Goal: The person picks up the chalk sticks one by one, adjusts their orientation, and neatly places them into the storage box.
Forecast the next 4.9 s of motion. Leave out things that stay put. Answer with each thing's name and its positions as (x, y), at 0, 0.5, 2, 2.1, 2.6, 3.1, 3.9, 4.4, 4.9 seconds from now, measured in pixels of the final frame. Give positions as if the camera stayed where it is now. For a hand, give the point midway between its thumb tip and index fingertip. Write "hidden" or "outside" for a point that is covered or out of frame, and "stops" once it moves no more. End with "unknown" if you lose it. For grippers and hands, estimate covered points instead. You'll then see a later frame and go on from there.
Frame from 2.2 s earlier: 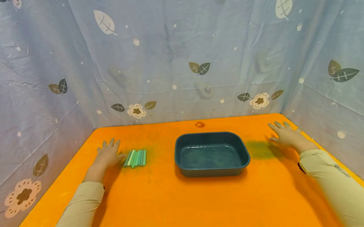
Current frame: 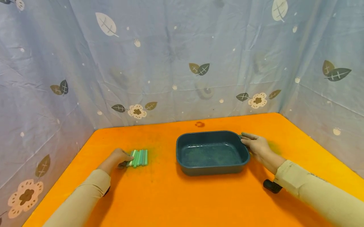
dark green chalk stick: (129, 158) (129, 159) (155, 147) (157, 146) (170, 142) (188, 139) (201, 138) (210, 136) (220, 142)
left hand: (130, 159) (130, 161) (154, 146) (157, 146) (170, 141) (188, 139) (202, 137) (211, 136) (222, 144)

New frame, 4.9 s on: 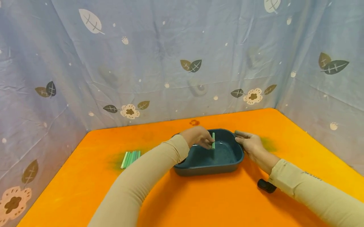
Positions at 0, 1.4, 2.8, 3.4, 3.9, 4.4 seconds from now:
dark green chalk stick: (214, 141) (228, 152) stops
left hand: (217, 143) (222, 141) (186, 132) (168, 139) (153, 144) (140, 145)

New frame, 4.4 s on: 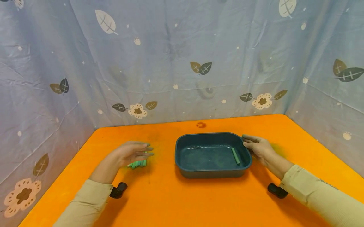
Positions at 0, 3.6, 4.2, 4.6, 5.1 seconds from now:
pale yellow-green chalk stick: hidden (124, 157) (128, 150) (135, 151) (147, 150)
left hand: (148, 145) (124, 159) (130, 151) (136, 151) (148, 150)

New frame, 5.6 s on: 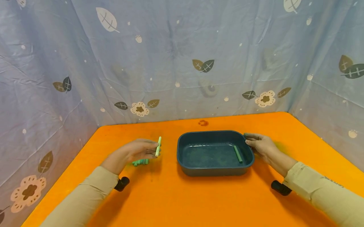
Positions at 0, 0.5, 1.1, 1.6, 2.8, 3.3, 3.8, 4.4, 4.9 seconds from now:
pale yellow-green chalk stick: (159, 146) (168, 144) (186, 142) (196, 140) (223, 145) (227, 150) (233, 154) (236, 155) (236, 155)
left hand: (159, 146) (170, 144) (187, 142) (198, 140) (227, 147) (229, 149) (236, 154) (233, 148) (221, 136)

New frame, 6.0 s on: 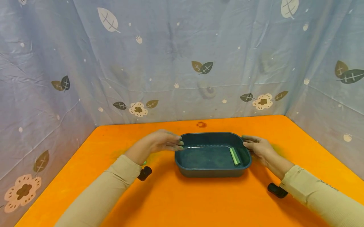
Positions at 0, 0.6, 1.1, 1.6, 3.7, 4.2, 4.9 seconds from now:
left hand: (181, 139) (164, 141) (151, 143) (141, 144) unknown

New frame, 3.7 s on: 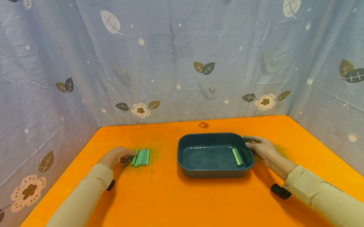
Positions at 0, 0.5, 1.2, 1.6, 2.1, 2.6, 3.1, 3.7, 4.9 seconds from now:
bright green chalk stick: hidden hidden (136, 152) (144, 150) (154, 147) (168, 145) (181, 144) (200, 140) (218, 146)

